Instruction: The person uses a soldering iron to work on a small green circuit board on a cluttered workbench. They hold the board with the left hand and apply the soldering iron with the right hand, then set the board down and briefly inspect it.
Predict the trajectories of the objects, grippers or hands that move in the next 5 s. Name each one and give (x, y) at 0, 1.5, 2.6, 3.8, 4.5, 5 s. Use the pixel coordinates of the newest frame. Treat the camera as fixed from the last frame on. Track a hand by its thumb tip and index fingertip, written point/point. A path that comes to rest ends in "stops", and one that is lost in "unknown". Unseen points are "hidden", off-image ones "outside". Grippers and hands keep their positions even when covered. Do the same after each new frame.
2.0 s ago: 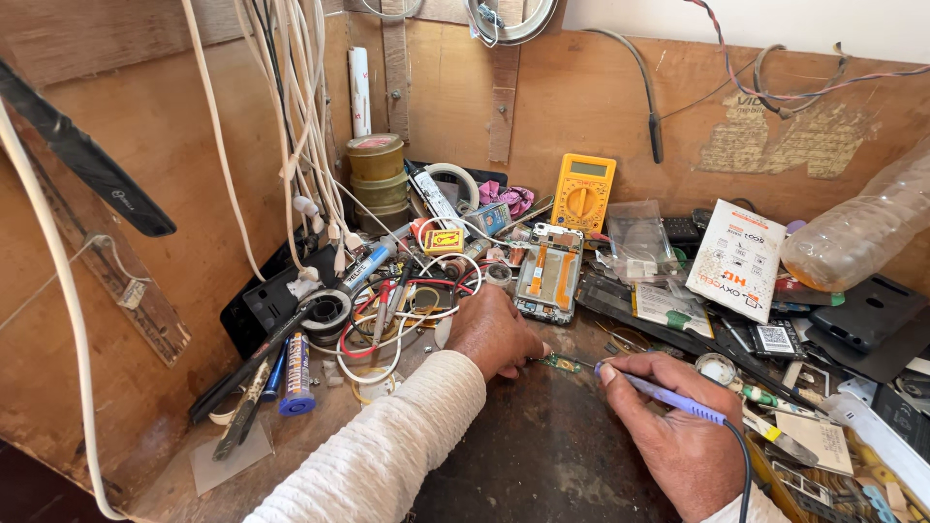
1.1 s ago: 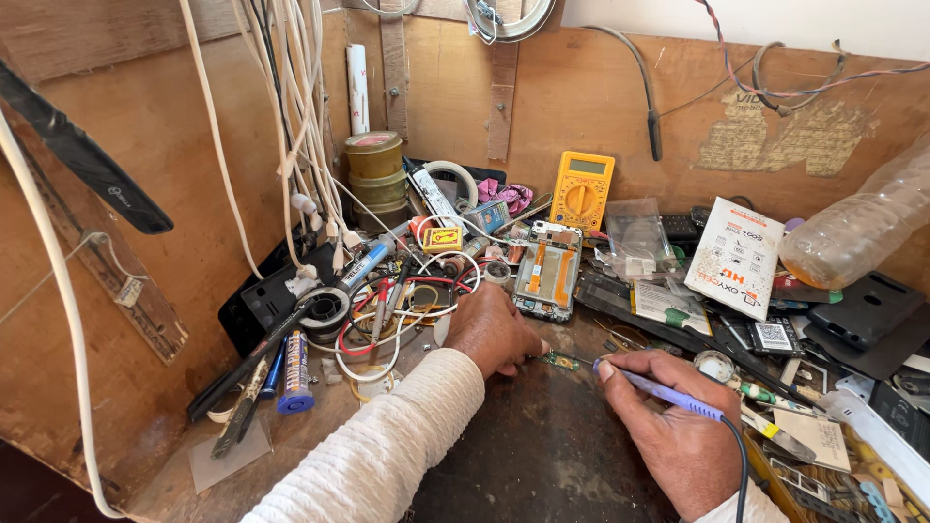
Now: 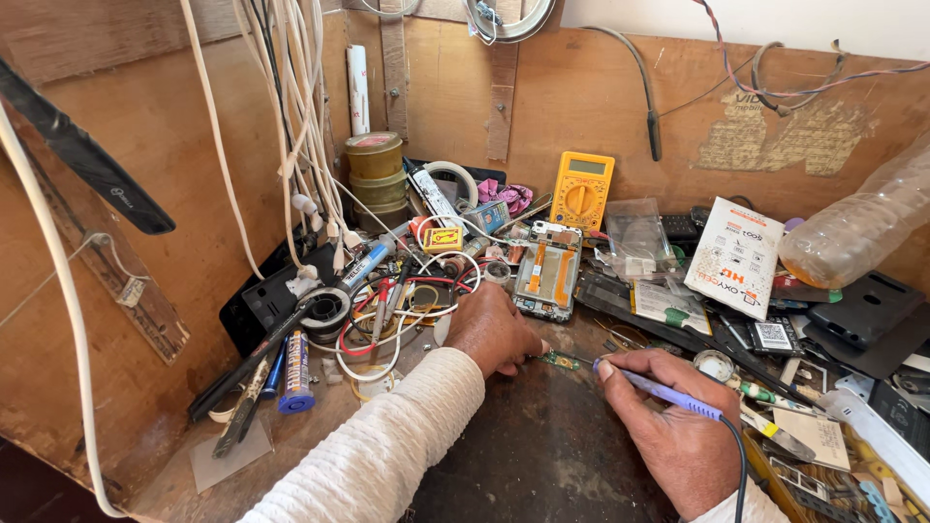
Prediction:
purple soldering iron: (650, 386) (654, 389) (653, 386) (660, 374) (680, 368) (684, 366)
small green circuit board: (558, 360) (559, 361) (560, 360) (552, 357) (548, 353) (543, 346)
left hand: (544, 348)/(522, 344) (545, 347)/(522, 344) (546, 347)/(519, 340) (538, 340)/(522, 338) (550, 331)/(523, 324) (542, 326)/(530, 310)
right hand: (606, 375)/(611, 362) (608, 377)/(612, 369) (607, 374)/(612, 365) (622, 357)/(629, 340) (640, 347)/(642, 336) (647, 343)/(652, 331)

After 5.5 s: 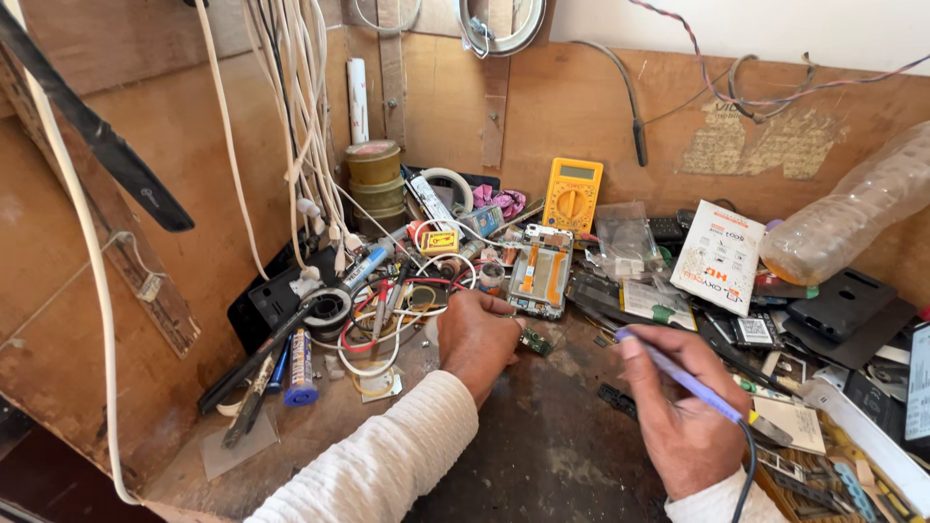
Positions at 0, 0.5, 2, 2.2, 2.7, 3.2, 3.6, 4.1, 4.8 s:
purple soldering iron: (668, 366) (651, 380) (651, 378) (649, 379) (646, 381) (644, 383) (646, 383) (641, 389) (637, 386)
small green circuit board: (532, 341) (538, 348) (547, 359) stops
left hand: (521, 322)/(511, 315) (527, 329)/(520, 327) (529, 348)/(514, 347) (533, 351)/(519, 350) (538, 357)/(517, 349) (535, 362)/(510, 345) (537, 359)/(512, 338) stops
right hand: (635, 346)/(640, 331) (605, 367)/(606, 364) (604, 369)/(607, 365) (602, 371)/(604, 367) (600, 373)/(600, 367) (599, 376)/(601, 370) (602, 375)/(603, 369) (595, 380)/(600, 371) (593, 379)/(597, 368)

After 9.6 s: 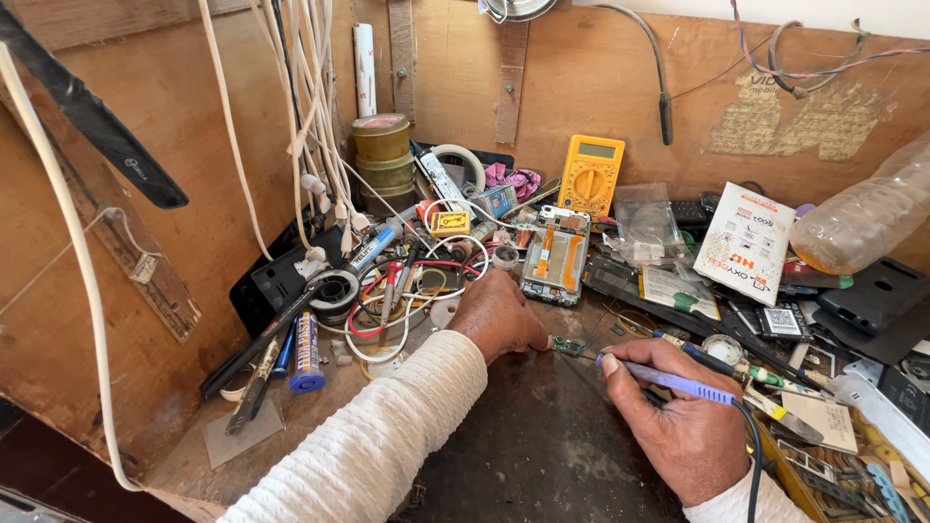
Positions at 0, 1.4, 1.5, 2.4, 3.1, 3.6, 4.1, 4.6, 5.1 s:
purple soldering iron: (657, 376) (658, 375) (658, 374) (659, 374) (659, 373) (679, 370) (682, 355) (681, 347) (909, 396)
small green circuit board: (565, 344) (565, 345) (565, 343) (565, 345) (564, 344) (564, 344) (554, 340) (549, 334) (549, 334)
left hand: (547, 347)/(519, 320) (546, 348)/(519, 320) (546, 348)/(519, 319) (546, 347)/(520, 321) (545, 346)/(520, 324) (543, 344)/(520, 333) (533, 332)/(525, 325) (527, 313)/(525, 307) (515, 305)/(513, 299)
right hand: (609, 368)/(613, 357) (610, 366)/(614, 355) (610, 366)/(614, 355) (611, 366)/(614, 356) (610, 365)/(614, 356) (625, 357)/(628, 345) (637, 337)/(638, 327) (640, 335)/(645, 321) (838, 355)/(848, 340)

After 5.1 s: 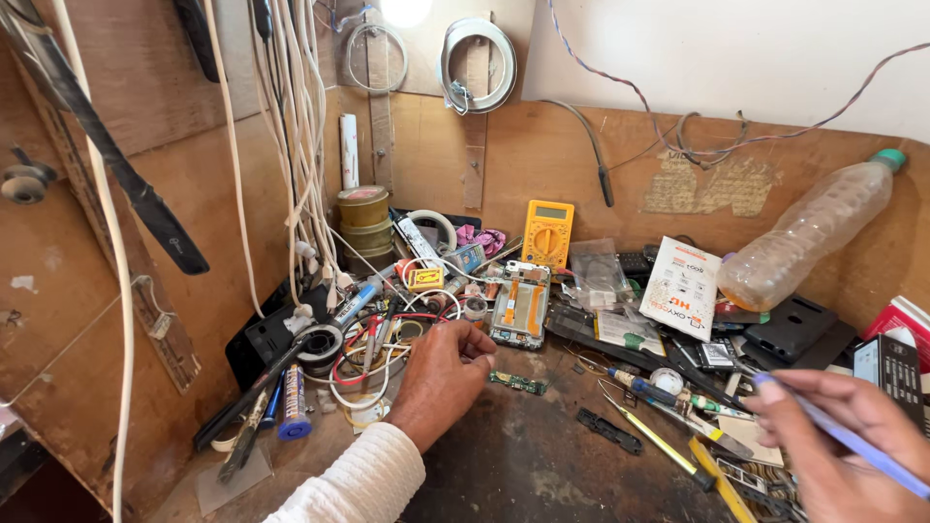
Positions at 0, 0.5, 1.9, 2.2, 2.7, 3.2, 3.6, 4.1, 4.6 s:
purple soldering iron: (828, 424) (857, 445) outside outside outside outside outside hidden hidden
small green circuit board: (516, 382) (516, 382) (504, 386) (505, 385) (511, 385) (520, 389) (516, 386) (524, 344) (502, 379)
left hand: (486, 357)/(485, 352) (485, 367)/(484, 359) (495, 399)/(472, 379) (495, 399)/(473, 378) (504, 394)/(477, 377) (514, 399)/(489, 386) (509, 400)/(488, 386) (525, 360)/(518, 334) (498, 365)/(490, 360)
right hand: (768, 390)/(777, 377) (815, 415)/(823, 409) outside outside outside outside outside (757, 420)/(754, 400) (760, 416)/(770, 420)

